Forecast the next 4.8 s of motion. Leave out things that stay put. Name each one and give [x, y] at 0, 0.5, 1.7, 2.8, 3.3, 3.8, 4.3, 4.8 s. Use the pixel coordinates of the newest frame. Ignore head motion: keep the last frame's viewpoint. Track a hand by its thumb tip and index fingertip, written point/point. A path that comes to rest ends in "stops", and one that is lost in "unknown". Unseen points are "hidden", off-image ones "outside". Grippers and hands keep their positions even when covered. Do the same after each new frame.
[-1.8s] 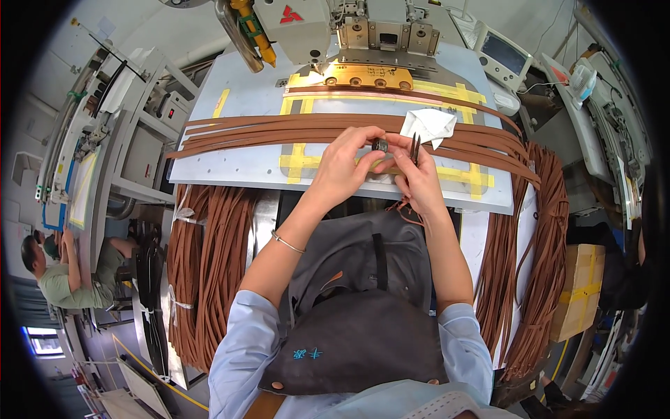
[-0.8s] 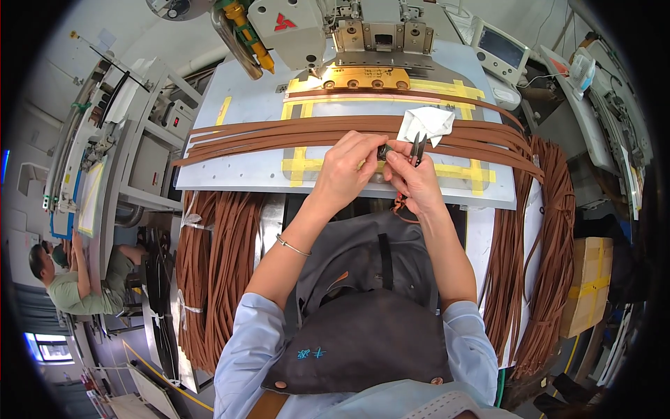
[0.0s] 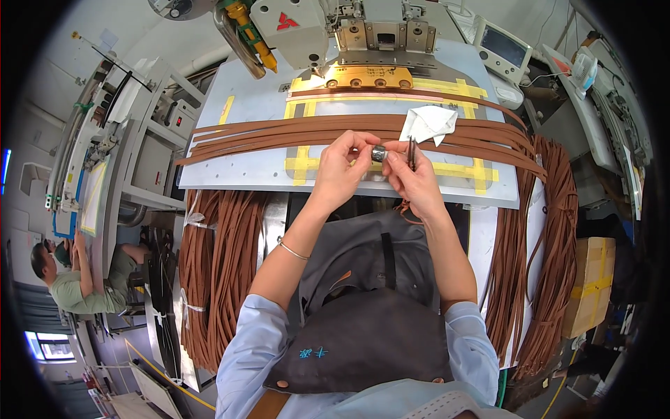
thread snips with red handle: [411, 156] [388, 165] [390, 164] [387, 160] [389, 160] [384, 155] [391, 159] [404, 162]
metal bobbin case: [378, 154] [365, 146] [367, 144] [366, 145] [362, 147] [365, 144] [373, 146] [380, 152]
left hand: [368, 147]/[368, 151] [359, 141]/[356, 147] [361, 139]/[357, 146] [358, 146]/[358, 148] [357, 142]/[355, 147] [369, 152]/[370, 135] [378, 152]/[375, 136] [380, 154]/[381, 139]
right hand: [389, 155]/[383, 149] [385, 171]/[389, 160] [385, 170]/[393, 159] [380, 170]/[383, 156] [384, 168]/[383, 138] [386, 164]/[385, 136] [388, 165]/[389, 142] [388, 164]/[390, 142]

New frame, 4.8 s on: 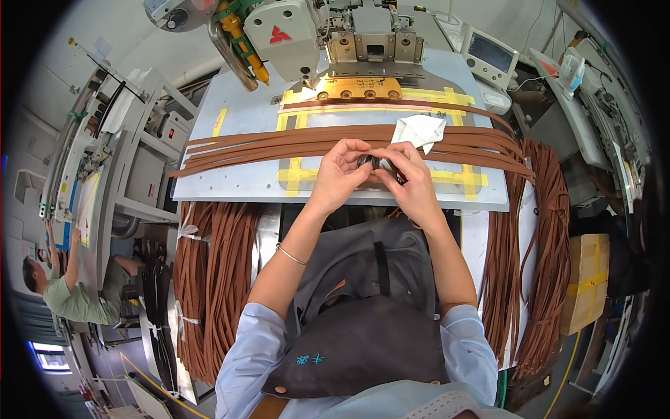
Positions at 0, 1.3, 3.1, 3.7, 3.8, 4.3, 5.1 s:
thread snips with red handle: [394, 171] [405, 110] [440, 116] [462, 135] [459, 136] [427, 145] [403, 178]
metal bobbin case: [370, 161] [392, 136] [400, 138] [392, 132] [390, 134] [374, 166] [349, 178]
dark round metal bobbin: hidden hidden hidden [446, 129] [441, 131] [404, 159] [370, 170]
left hand: [370, 163]/[371, 149] [394, 139]/[402, 135] [407, 141]/[412, 137] [399, 135]/[404, 128] [396, 135]/[401, 128] [394, 158]/[398, 153] [369, 173]/[372, 161]
right hand: [378, 173]/[380, 151] [403, 124]/[404, 116] [430, 129]/[434, 122] [453, 115]/[445, 122] [451, 117]/[442, 126] [406, 141]/[401, 145] [396, 188]/[404, 171]

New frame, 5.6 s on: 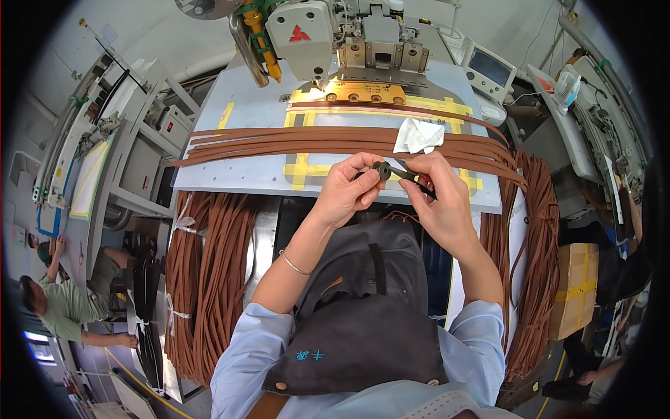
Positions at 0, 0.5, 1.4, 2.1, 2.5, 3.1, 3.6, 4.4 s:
thread snips with red handle: [414, 178] [446, 185] hidden hidden outside outside outside outside
metal bobbin case: [359, 176] [335, 172] [298, 168] hidden hidden hidden hidden hidden
dark round metal bobbin: [382, 170] [380, 177] [313, 176] [347, 41] [349, 29] [352, 12] outside hidden
left hand: [376, 170]/[384, 163] [366, 175]/[381, 170] [309, 177]/[317, 165] [335, 37]/[348, 47] [303, 38]/[316, 40] [327, 5]/[334, 11] [344, 5]/[349, 8] [355, 12]/[353, 17]
right hand: [406, 183]/[414, 168] [433, 189]/[442, 169] [504, 277]/[507, 281] [396, 2]/outside [325, 1]/outside outside [355, 2]/outside outside

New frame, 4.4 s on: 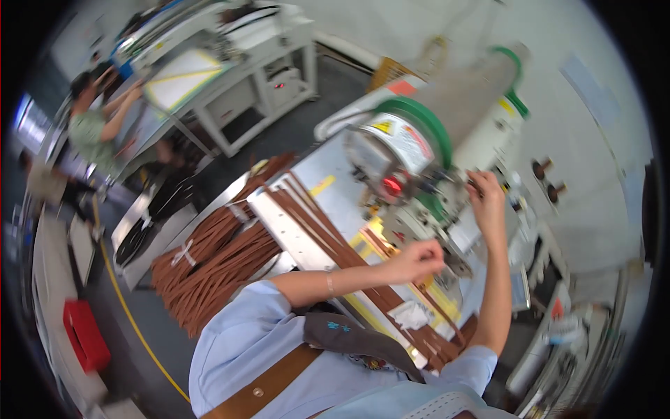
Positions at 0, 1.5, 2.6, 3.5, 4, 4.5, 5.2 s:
thread snips with red handle: [474, 185] [484, 175] [481, 179] [481, 201] [473, 203] [490, 187] [470, 178]
left hand: [442, 265]/[439, 263] [452, 273]/[452, 274] [454, 273]/[453, 273] [440, 272]/[443, 276] [433, 278]/[434, 283] [429, 270]/[431, 275] [431, 280]/[433, 285]
right hand: [472, 189]/[474, 177] [473, 186]/[475, 178] [469, 189]/[471, 180] [466, 197]/[484, 187] [455, 198]/[456, 200] [472, 194]/[475, 196] [466, 183]/[469, 185]

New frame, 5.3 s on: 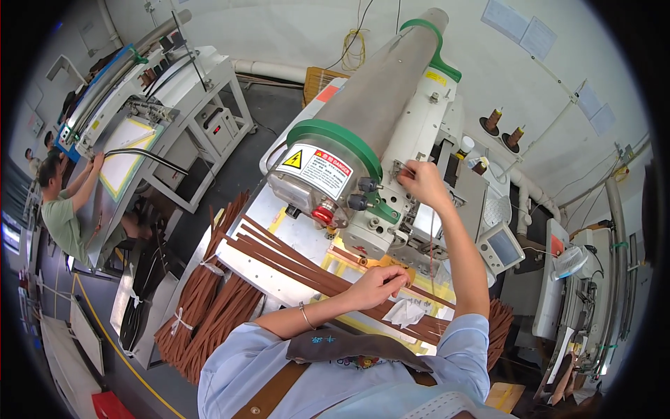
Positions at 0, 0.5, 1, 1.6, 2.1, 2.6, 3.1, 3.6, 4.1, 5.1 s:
thread snips with red handle: [406, 171] [424, 162] [403, 168] [415, 159] [402, 168] [418, 175] [415, 161] [405, 173] [422, 162] [417, 168]
left hand: [406, 278]/[410, 281] [402, 270]/[407, 275] [406, 270]/[412, 278] [402, 268]/[409, 277] [403, 267]/[411, 276] [402, 264]/[410, 273] [407, 264]/[415, 271] [402, 259]/[410, 266] [401, 253]/[409, 260] [403, 285]/[401, 282]
right hand: [406, 175]/[411, 175] [415, 174]/[418, 173] [407, 173]/[409, 171] [411, 170]/[414, 169] [404, 173]/[407, 172] [412, 178]/[418, 177] [412, 171]/[416, 168] [406, 177]/[409, 175] [417, 171]/[421, 171] [419, 174]/[419, 171]

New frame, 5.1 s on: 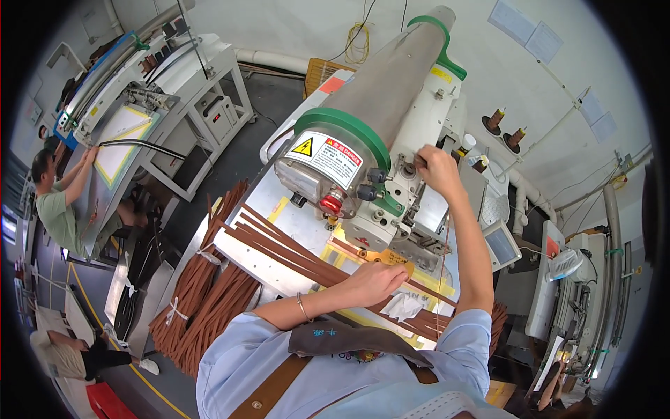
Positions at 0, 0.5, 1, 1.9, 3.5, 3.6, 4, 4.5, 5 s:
thread snips with red handle: [419, 161] [414, 172] [406, 161] [418, 174] hidden hidden [372, 321] [387, 371] [393, 397]
bobbin wound with brown thread: hidden hidden hidden hidden hidden hidden [368, 313] [366, 364] [374, 387]
left hand: [403, 277]/[401, 274] [399, 278]/[395, 276] [404, 286]/[396, 285] [401, 335]/[387, 329] [380, 302]/[385, 311] [376, 297]/[382, 306] [369, 305]/[377, 298] [350, 349]/[360, 333] [342, 360]/[345, 361]
right hand: [421, 168]/[420, 164] [417, 173]/[418, 170] [412, 167]/[410, 163] [419, 180]/[424, 170] [425, 217]/[434, 210] [429, 235]/[433, 232] [366, 317]/[370, 310] [366, 368]/[370, 359] [374, 391]/[380, 385]

